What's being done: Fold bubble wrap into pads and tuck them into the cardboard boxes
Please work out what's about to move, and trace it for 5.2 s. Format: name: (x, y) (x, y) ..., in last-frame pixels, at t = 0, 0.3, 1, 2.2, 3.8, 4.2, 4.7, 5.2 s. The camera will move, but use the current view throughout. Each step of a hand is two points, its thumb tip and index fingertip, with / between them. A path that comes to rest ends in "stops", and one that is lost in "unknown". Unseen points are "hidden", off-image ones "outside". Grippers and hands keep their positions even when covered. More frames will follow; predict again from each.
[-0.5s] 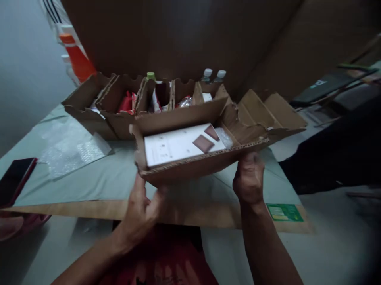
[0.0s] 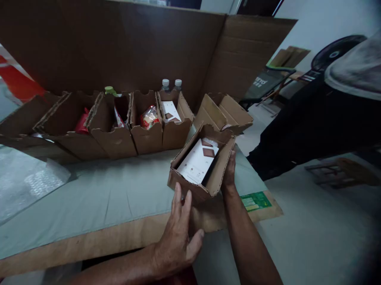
cardboard box with white chocolate carton: (201, 162) (208, 153) (209, 128) (187, 110) stops
cardboard box with white chocolate carton: (174, 119) (174, 119) (174, 119) (205, 183) (196, 143) stops
clear bubble wrap sheet: (33, 186) (33, 186) (33, 186) (33, 186) (33, 186) (33, 186) (64, 202) (42, 202)
left hand: (195, 229)/(189, 192) (210, 223)/(207, 186) (221, 178)/(217, 151) (152, 200)/(148, 177) (125, 206)/(131, 193) (38, 227)/(46, 214) outside outside

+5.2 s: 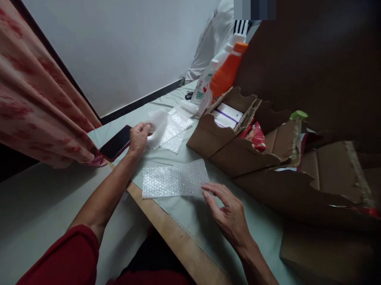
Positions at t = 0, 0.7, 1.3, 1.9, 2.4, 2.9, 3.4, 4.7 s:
long bubble wrap strip: (177, 125) (165, 125) (156, 137) (234, 238) (243, 238) (288, 276) outside outside
clear bubble wrap sheet: (174, 180) (144, 155) (141, 157) (172, 128) (178, 136) (179, 141) stops
left hand: (150, 126)/(154, 127) (133, 136)/(132, 132) (119, 135)/(117, 129) (168, 125)/(174, 120) (180, 159)/(190, 142) (227, 204)/(224, 205) (234, 249)/(241, 252) (242, 212)/(249, 208)
right hand: (205, 192)/(199, 189) (169, 137)/(164, 136) (179, 138)/(173, 138) (261, 255)/(247, 247) outside/(297, 272) outside outside outside

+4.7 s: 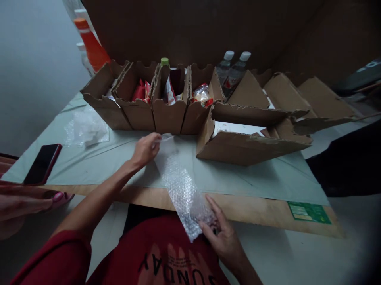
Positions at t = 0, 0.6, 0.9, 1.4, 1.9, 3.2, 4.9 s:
long bubble wrap strip: (180, 188) (176, 163) (177, 163) (175, 163) (176, 168) (183, 187) hidden
left hand: (157, 144)/(161, 140) (165, 194)/(171, 177) (165, 177)/(167, 161) (166, 180)/(169, 172) (165, 181)/(169, 173) (179, 191)/(178, 170) unknown
right hand: (201, 219)/(202, 195) (193, 189)/(184, 182) (187, 192)/(182, 180) (184, 178)/(180, 173) (182, 181)/(178, 173) (183, 192)/(181, 172) (305, 154)/(304, 142)

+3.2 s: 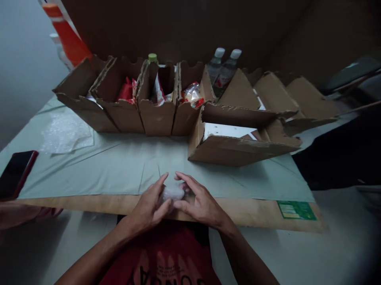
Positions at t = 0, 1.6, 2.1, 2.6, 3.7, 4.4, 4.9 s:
cardboard box with white chocolate carton: (238, 137) (238, 137) (228, 132) (247, 56) (250, 152) (244, 135) (229, 105)
right hand: (172, 200)/(171, 178) (294, 157)/(292, 143) (292, 160)/(277, 148) (361, 119)/(320, 101) unknown

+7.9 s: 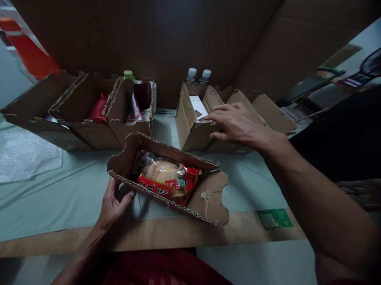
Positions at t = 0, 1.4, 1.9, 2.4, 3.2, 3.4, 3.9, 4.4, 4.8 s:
cardboard box with white chocolate carton: (201, 117) (205, 103) stops
cardboard box with red cracker packet: (167, 179) (188, 146) stops
clear bubble wrap sheet: (27, 154) (27, 154) (27, 154) (25, 147) (73, 212) (89, 218) (134, 219) (149, 204) (152, 205)
left hand: (135, 189)/(127, 172) (141, 184)/(138, 166) (39, 167)/(29, 155) (21, 152)/(7, 144) (82, 228)/(89, 216) (73, 232)/(71, 208) (113, 197)/(116, 196) (109, 220)/(120, 217) (125, 207)/(133, 202)
right hand: (210, 132)/(205, 122) (202, 186)/(204, 178) (123, 212)/(114, 211) (117, 207)/(111, 206) (82, 198)/(98, 178) (102, 198)/(108, 183) (152, 209)/(142, 193) (182, 221)/(172, 214) (143, 216)/(135, 207)

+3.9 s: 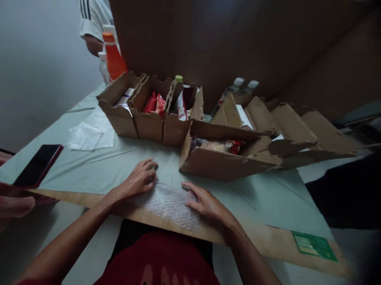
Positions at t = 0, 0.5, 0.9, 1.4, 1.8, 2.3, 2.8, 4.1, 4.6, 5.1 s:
clear bubble wrap sheet: (170, 204) (188, 193) (187, 196) (183, 195) (178, 193) (178, 194) (182, 200) (160, 177) (158, 181) (157, 187)
left hand: (150, 181)/(153, 182) (155, 198)/(164, 197) (163, 192)/(169, 190) (154, 188)/(156, 180) (148, 188)/(148, 181) (159, 205)/(160, 188) (147, 194)/(150, 190) (151, 192)/(149, 175) (148, 195)/(152, 185) (148, 199)/(153, 188)
right hand: (186, 200)/(177, 184) (217, 217)/(206, 209) (178, 204)/(170, 195) (216, 199)/(213, 189) (207, 193)/(206, 188) (197, 210)/(194, 195) (205, 203)/(205, 202) (168, 203)/(159, 194) (167, 195)/(162, 190) (164, 196)/(157, 192)

